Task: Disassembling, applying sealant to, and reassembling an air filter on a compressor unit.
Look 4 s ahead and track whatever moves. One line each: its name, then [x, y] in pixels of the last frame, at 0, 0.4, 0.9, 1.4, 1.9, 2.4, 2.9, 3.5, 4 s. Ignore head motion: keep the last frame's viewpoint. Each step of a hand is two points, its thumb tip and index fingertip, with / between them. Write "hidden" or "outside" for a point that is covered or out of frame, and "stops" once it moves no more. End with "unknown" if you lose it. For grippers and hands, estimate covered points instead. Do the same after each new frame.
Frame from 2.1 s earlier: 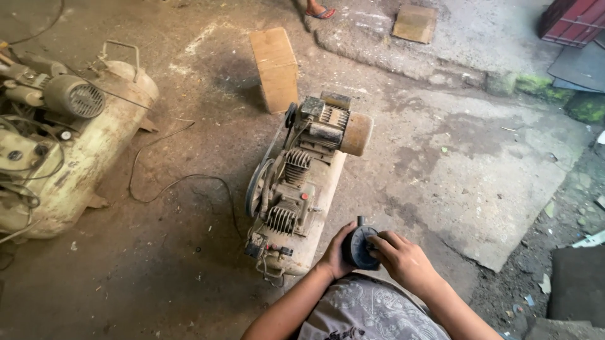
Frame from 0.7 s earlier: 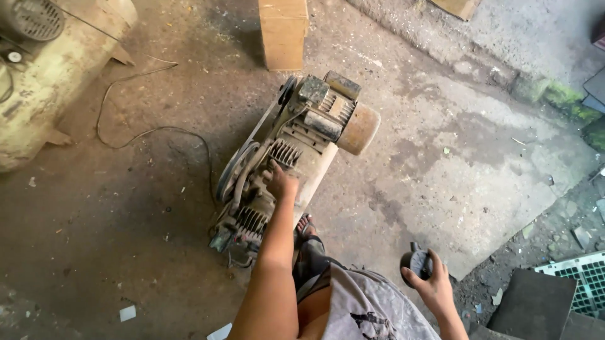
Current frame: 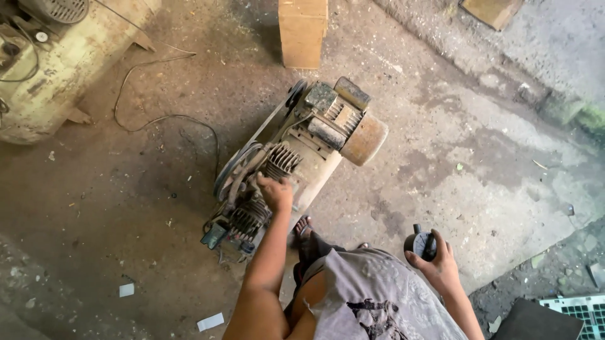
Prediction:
round black air filter: [421, 246] [420, 261] [414, 255] [398, 202] [398, 197] [405, 201] [399, 203] [360, 197] [345, 205]
left hand: [282, 181]/[259, 173] [315, 212]/[318, 188] [358, 211]/[352, 207] [397, 195]/[399, 182] [411, 215]/[390, 174] [416, 226]/[399, 183] [410, 227]/[393, 182] [364, 208]/[352, 175] [352, 216]/[339, 185]
right hand: [409, 252]/[433, 230] [411, 268]/[429, 245] [404, 257]/[424, 241] [401, 220]/[412, 193] [409, 198]/[413, 199] [419, 202]/[413, 213] [413, 205]/[410, 209] [372, 210]/[376, 204] [361, 212]/[365, 209]

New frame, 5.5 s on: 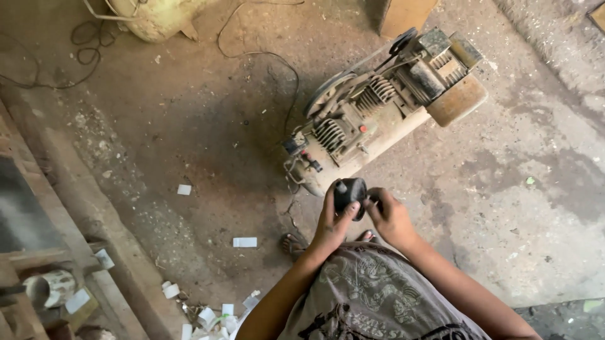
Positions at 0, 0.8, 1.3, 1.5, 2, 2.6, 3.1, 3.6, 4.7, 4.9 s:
round black air filter: [351, 196] [288, 203] [286, 208] [290, 206] [289, 209] [279, 213] [269, 211] [279, 209] [342, 161] [342, 161]
left hand: [360, 204]/[342, 178] [289, 220]/[279, 183] [286, 206]/[286, 189] [291, 218]/[285, 191] [289, 235]/[266, 188] [266, 198]/[279, 197] [258, 205]/[268, 197] [274, 210]/[275, 201] [265, 187]/[259, 199] [275, 179]/[263, 190]
right hand: [367, 201]/[365, 205] [308, 207]/[305, 214] [299, 215]/[301, 213] [304, 214]/[305, 221] [306, 219]/[309, 226] [271, 226]/[289, 189] [281, 215]/[284, 212] [294, 212]/[298, 219] [353, 147]/[344, 158] [353, 148]/[343, 158]

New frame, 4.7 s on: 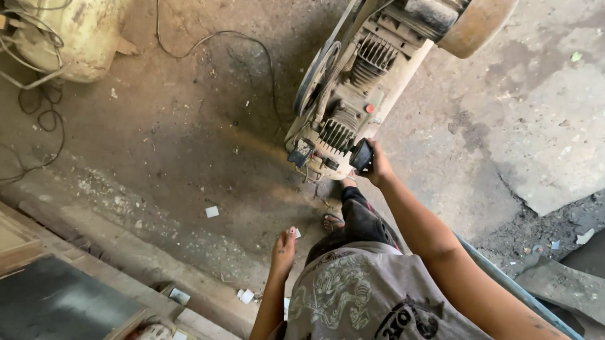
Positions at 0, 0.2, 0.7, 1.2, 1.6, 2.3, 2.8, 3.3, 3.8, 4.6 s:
round black air filter: [361, 155] [361, 156] [368, 158] [374, 163] [375, 160] [369, 160] stops
left hand: [294, 227]/[292, 233] [301, 216]/[292, 223] [346, 180]/[338, 180] [369, 159]/[366, 156] [361, 165]/[360, 162] [347, 161]/[349, 146] [347, 180]/[343, 171] [338, 161]/[336, 142] [358, 165]/[352, 161] [360, 164]/[357, 166]
right hand: [369, 137]/[362, 149] [368, 137]/[361, 150] [362, 162]/[369, 147] [368, 163]/[382, 151] [371, 168]/[385, 147] [361, 167]/[375, 149] [367, 141]/[367, 152] [360, 171]/[371, 145] [377, 145]/[378, 146] [406, 146]/[385, 155]

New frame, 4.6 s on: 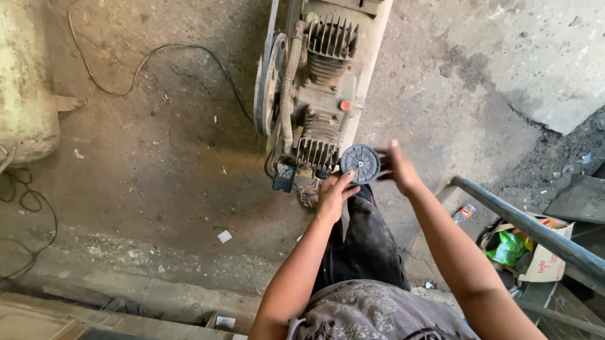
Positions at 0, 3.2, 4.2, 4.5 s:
left hand: [351, 172]/[349, 171] outside outside outside
right hand: [397, 139]/[376, 150] [161, 296]/[150, 284] outside outside

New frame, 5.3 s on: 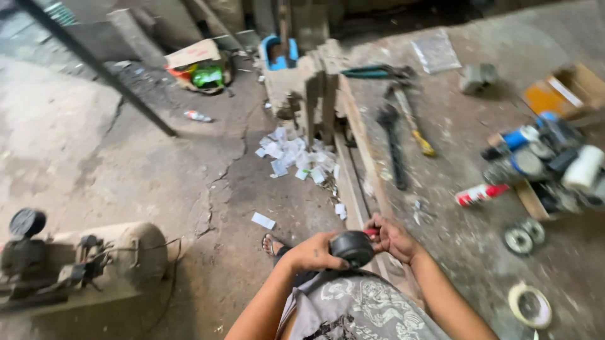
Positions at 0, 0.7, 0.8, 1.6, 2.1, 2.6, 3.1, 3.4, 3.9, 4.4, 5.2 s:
round black air filter: [352, 248] [169, 196] [153, 197] [40, 174] [14, 183] [82, 206] [112, 232] hidden hidden hidden hidden
red-handled needle-nose pliers: [372, 233] [246, 176] [237, 171] [33, 115] outside outside outside outside outside outside outside
left hand: [355, 267]/[352, 247] [176, 208]/[175, 188] [161, 208]/[160, 190] [53, 165]/[49, 178] [7, 175]/[29, 183] [77, 198]/[92, 207] [108, 220]/[115, 239] [57, 226]/[67, 238] [19, 282]/[18, 296] outside outside
right hand: [375, 215]/[366, 227] [248, 172]/[249, 182] [239, 164]/[247, 170] [41, 119]/[57, 125] outside outside outside outside outside outside [15, 255]/[28, 249]

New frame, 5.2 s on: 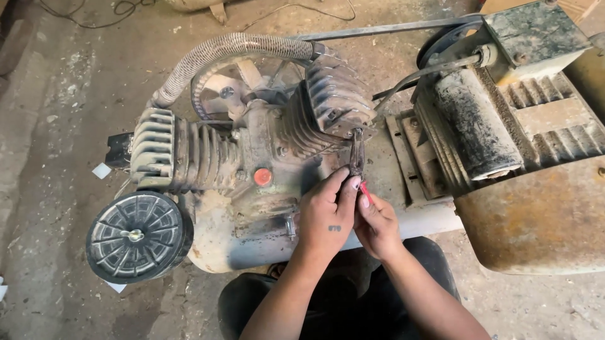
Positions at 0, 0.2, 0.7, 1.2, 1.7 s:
red-handled needle-nose pliers: [358, 172] [360, 170] [362, 171] [360, 171] [373, 163]
left hand: [356, 179]/[349, 168] [360, 178]/[351, 167] [373, 178]/[349, 158] [368, 177]/[352, 179] [376, 167]/[385, 160]
right hand: [364, 198]/[352, 212] [371, 200]/[358, 215] [359, 197]/[360, 218] [358, 215]/[351, 225] [394, 175]/[399, 194]

